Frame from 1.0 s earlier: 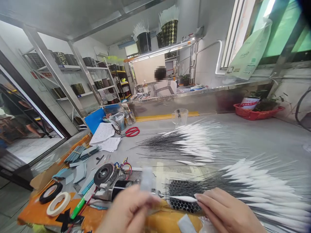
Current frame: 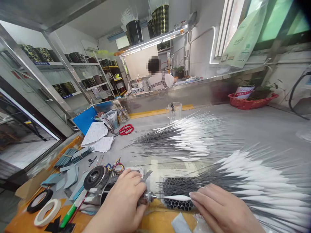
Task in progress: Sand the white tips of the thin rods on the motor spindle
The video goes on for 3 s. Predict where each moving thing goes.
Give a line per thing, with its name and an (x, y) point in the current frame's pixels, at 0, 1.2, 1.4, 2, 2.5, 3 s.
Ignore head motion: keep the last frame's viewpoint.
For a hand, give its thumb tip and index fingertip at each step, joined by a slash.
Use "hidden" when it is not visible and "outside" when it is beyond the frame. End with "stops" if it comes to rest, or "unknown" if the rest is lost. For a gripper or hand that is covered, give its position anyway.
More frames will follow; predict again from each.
grey-blue sandpaper strip: (146, 175) (175, 218) (182, 229) stops
light blue sandpaper strip: (181, 225) outside (162, 183) (183, 184) (176, 180) (179, 177)
left hand: (142, 202)/(142, 199) outside/(179, 215) (162, 214)/(155, 203) (182, 206)/(175, 202) (187, 203)/(179, 205) (188, 203)/(183, 205)
right hand: (203, 201)/(195, 205) (198, 201)/(191, 196) (196, 199)/(191, 200) (197, 199)/(195, 208) (200, 201)/(192, 208) (198, 200)/(191, 204)

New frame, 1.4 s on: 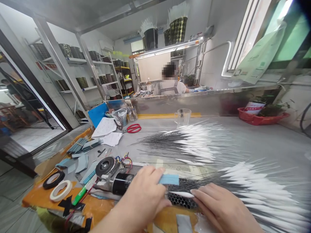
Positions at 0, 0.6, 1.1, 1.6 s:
light blue sandpaper strip: (169, 179) (188, 184) (181, 179) (184, 176)
left hand: (168, 205)/(162, 195) (186, 201)/(180, 197) (191, 200)/(183, 201) (192, 199)/(187, 201)
right hand: (200, 198)/(195, 198) (201, 197)/(198, 205) (204, 199)/(196, 204) (202, 198)/(195, 200)

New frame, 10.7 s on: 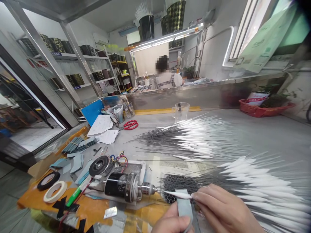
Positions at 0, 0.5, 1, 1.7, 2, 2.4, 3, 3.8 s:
light blue sandpaper strip: hidden hidden (142, 176) (149, 172) (150, 173) (152, 173) (161, 171) hidden
right hand: (204, 203)/(194, 203) (203, 201)/(194, 201) (199, 199)/(192, 200) (202, 198)/(198, 208) (202, 199)/(194, 202) (201, 197)/(194, 201) (199, 198)/(191, 199) (203, 201)/(190, 201)

